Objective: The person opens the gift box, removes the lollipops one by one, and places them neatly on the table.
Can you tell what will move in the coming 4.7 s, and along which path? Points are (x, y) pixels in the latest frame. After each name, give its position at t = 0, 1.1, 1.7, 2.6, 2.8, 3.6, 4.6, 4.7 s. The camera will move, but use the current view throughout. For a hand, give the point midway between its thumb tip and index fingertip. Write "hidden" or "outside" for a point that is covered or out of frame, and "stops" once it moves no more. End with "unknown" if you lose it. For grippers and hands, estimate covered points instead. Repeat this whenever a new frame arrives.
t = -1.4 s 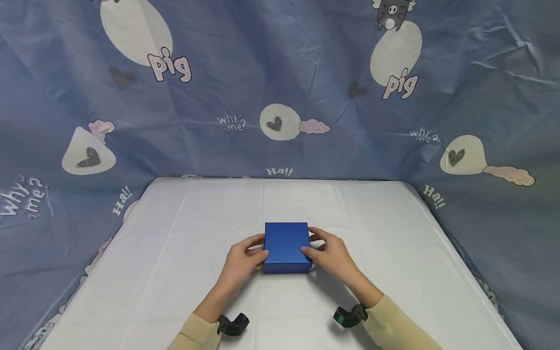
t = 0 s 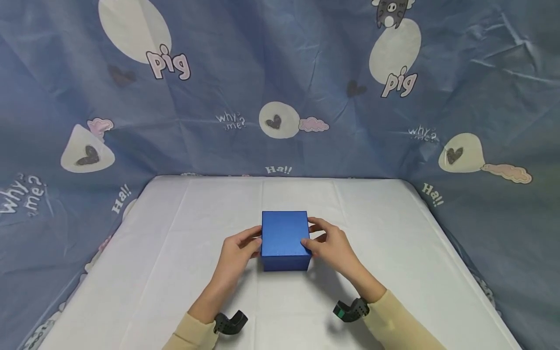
blue gift box lid: (285, 234) (254, 218) (233, 217) (214, 222) (211, 222) (208, 231) (215, 235) (214, 236)
left hand: (256, 234) (226, 218) (206, 216) (182, 220) (179, 221) (175, 230) (182, 237) (182, 237)
right hand: (297, 229) (271, 216) (251, 216) (230, 226) (227, 229) (225, 237) (227, 244) (227, 246)

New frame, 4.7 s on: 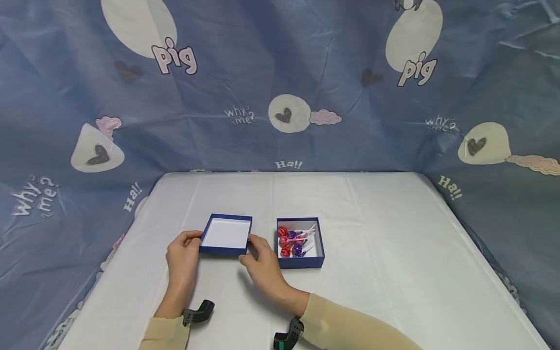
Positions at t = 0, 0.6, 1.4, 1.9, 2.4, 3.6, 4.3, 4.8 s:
left hand: (194, 235) (195, 236) (189, 230) (207, 224) (246, 223) (278, 234) stops
right hand: (239, 244) (240, 245) (230, 240) (239, 234) (266, 224) (291, 233) stops

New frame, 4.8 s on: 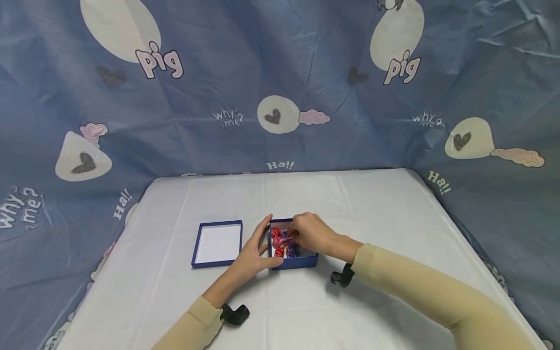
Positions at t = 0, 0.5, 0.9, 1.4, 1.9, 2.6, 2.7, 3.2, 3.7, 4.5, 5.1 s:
pink lollipop: (277, 242) (277, 242) (276, 236) (278, 228) (286, 220) (304, 210) (306, 210) (313, 211) (315, 216) (317, 222) (317, 222)
right hand: (284, 237) (283, 233) (283, 228) (286, 220) (296, 215) (314, 208) (316, 209) (322, 210) (324, 213) (324, 221) (325, 223)

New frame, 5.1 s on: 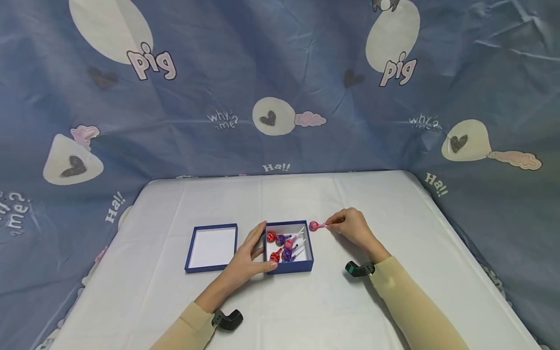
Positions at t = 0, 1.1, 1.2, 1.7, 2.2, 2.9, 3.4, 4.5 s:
right hand: (321, 226) (321, 223) (322, 222) (318, 218) (312, 218) (293, 233) (289, 244) (290, 247)

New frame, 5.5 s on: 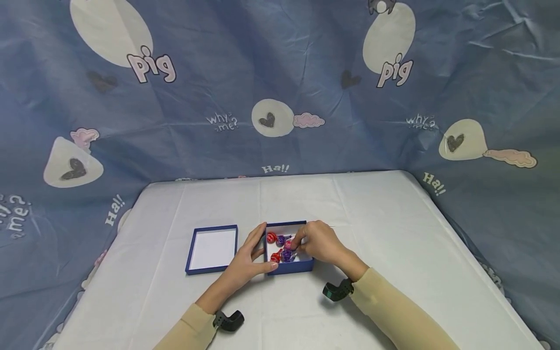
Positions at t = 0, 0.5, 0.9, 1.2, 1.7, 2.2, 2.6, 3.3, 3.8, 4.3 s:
purple lollipop: (286, 256) (287, 252) (286, 248) (286, 247) (286, 244) (285, 242) (286, 240) (303, 228) (312, 225) (315, 226)
right hand: (290, 249) (290, 246) (290, 243) (290, 242) (290, 240) (288, 239) (290, 237) (307, 227) (315, 224) (320, 226)

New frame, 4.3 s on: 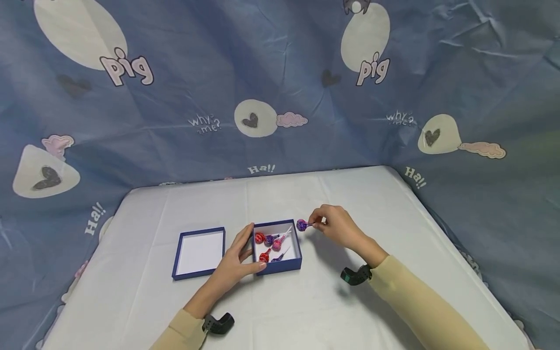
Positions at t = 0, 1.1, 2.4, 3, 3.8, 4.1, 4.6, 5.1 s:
purple lollipop: (301, 225) (303, 234) stops
right hand: (306, 225) (308, 232) (307, 235) (308, 236) (311, 229) (308, 225) (301, 221) (292, 222)

